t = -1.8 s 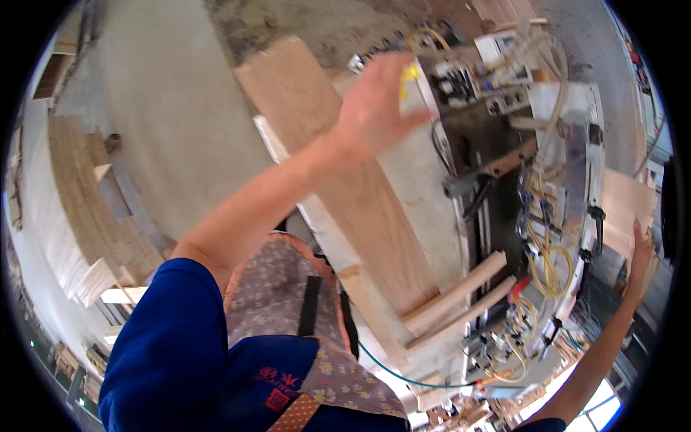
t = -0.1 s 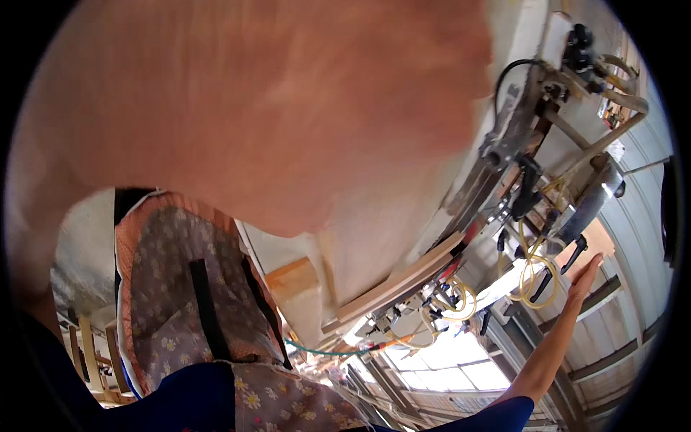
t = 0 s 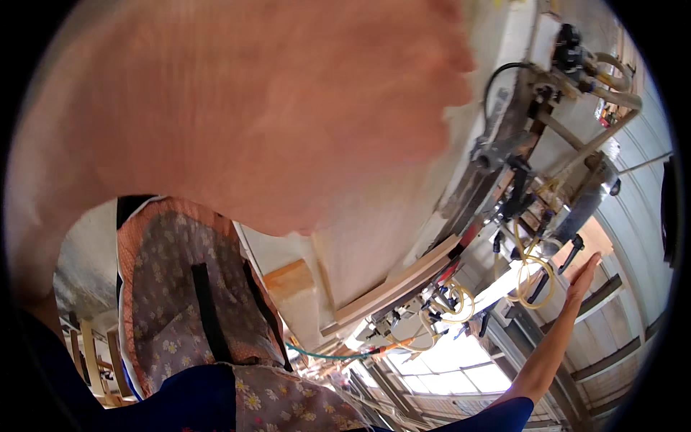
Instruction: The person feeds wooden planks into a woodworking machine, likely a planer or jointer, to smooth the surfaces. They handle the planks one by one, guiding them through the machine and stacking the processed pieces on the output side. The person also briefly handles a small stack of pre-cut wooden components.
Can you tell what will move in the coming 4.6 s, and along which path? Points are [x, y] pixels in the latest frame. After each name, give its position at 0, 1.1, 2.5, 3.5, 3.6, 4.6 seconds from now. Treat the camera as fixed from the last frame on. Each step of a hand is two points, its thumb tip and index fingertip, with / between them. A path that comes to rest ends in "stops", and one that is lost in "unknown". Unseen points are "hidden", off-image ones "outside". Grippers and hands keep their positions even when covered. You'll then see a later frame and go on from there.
long wide brownish plank: [373, 232] [356, 201] [365, 218] [369, 178] [369, 178] [375, 202]
left hand: [320, 196]/[455, 135] [252, 194]/[380, 100] [357, 218]/[306, 197] [390, 148]/[339, 131] [389, 150]/[342, 131] [426, 191]/[465, 168]

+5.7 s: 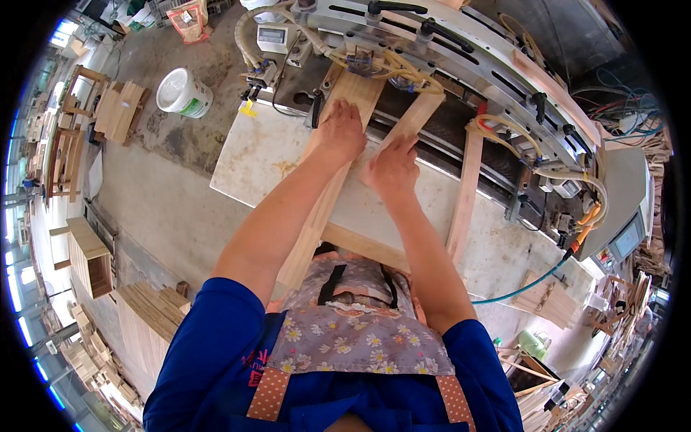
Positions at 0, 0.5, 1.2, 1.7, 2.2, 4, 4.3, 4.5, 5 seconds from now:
long wide brownish plank: [331, 181] [332, 180] [329, 184] [326, 189] [320, 169] [362, 151] stops
short pale wooden strip: [408, 127] [385, 111] stops
dovetailed wooden board: [559, 305] [559, 305] [559, 305] [559, 305] [559, 305] [555, 317] [593, 311] [627, 240] [616, 73]
left hand: [360, 134]/[351, 103] [359, 126]/[351, 104] [354, 128]/[348, 111] [353, 126]/[352, 105] [260, 87]/[265, 97] [438, 210]/[451, 186] [541, 243]/[580, 225] [610, 256]/[646, 266] [625, 85]/[618, 67]
right hand: [378, 161]/[406, 140] [364, 167]/[378, 120] [370, 140]/[388, 119] [344, 153]/[340, 160] [342, 154]/[337, 159] [532, 328]/[533, 327] [564, 346]/[570, 336] [605, 323]/[608, 293] [637, 98]/[634, 87]

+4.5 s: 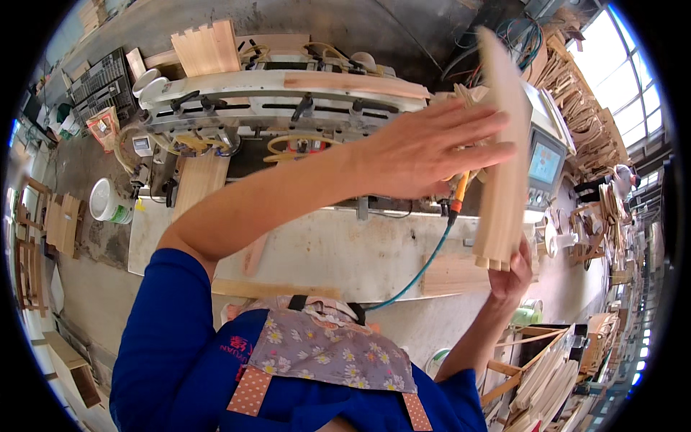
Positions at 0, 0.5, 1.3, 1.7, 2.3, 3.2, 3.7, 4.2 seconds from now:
dovetailed wooden board: [503, 157] [388, 10] [369, 50] [368, 49] [369, 54] stops
reddish wooden slat: [356, 83] [356, 83] [356, 83] [356, 83] [354, 86] [291, 3] [329, 44] [332, 43]
left hand: [447, 182]/[505, 150] [382, 17]/[378, 7] [360, 58]/[346, 64] [361, 59]/[346, 65] [311, 96]/[313, 75] outside [344, 36]/[343, 29] [343, 68]/[340, 66]
right hand: [522, 255]/[509, 222] [403, 14]/[408, 9] [375, 61]/[379, 56] [379, 54]/[381, 53] [397, 29]/[384, 40] stops

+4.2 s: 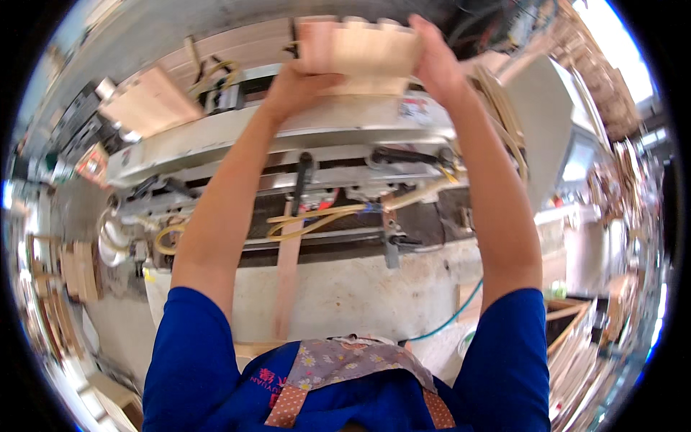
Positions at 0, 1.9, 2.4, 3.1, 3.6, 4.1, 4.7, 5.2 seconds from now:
dovetailed wooden board: [373, 56] [392, 38] [390, 38] [372, 50] [361, 58] stops
reddish wooden slat: [316, 49] outside outside outside [227, 15] [309, 63] stops
long wide yellowish plank: [472, 300] [472, 300] [472, 300] [472, 300] [512, 290] [532, 344] [530, 407] [407, 381]
left hand: [340, 82]/[334, 77] [312, 15]/[311, 10] [327, 11]/[323, 6] [234, 45]/[235, 44] [220, 45]/[225, 44] [329, 234]/[322, 189] [450, 402]/[459, 393] [391, 369]/[403, 365]

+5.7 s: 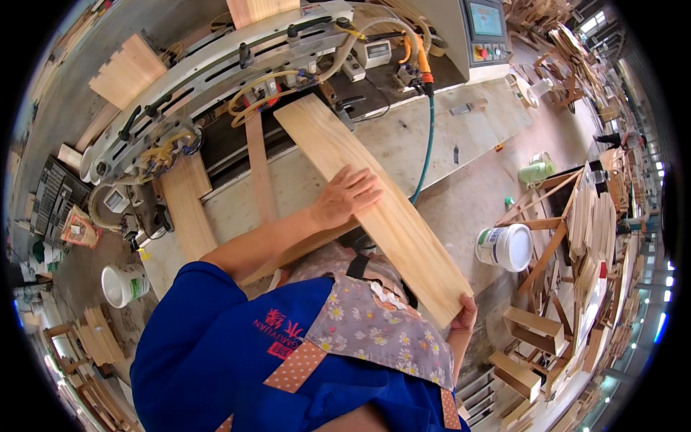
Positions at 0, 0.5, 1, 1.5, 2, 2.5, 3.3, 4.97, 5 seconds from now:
narrow pinkish wooden strip: [259, 167] [259, 167] [259, 167] [259, 167] [259, 167] [276, 154] [289, 136] [284, 142] [284, 142]
long wide yellowish plank: [376, 205] [350, 185] [349, 181] [348, 183] [347, 173] [345, 175] [347, 173] [338, 187] [337, 187]
left hand: [368, 208]/[379, 191] [357, 180]/[345, 147] [357, 174]/[346, 143] [357, 174]/[347, 143] [339, 172]/[326, 141] [289, 163]/[274, 144] [304, 179]/[293, 131] [321, 175]/[325, 182] [321, 176]/[325, 182]
right hand: [464, 297]/[457, 276] [406, 246]/[401, 245] [404, 236]/[401, 240] [395, 225]/[395, 227] [345, 219]/[361, 176] [346, 219]/[361, 177] [346, 220]/[361, 178] [428, 97]/[420, 101] [428, 97]/[420, 101]

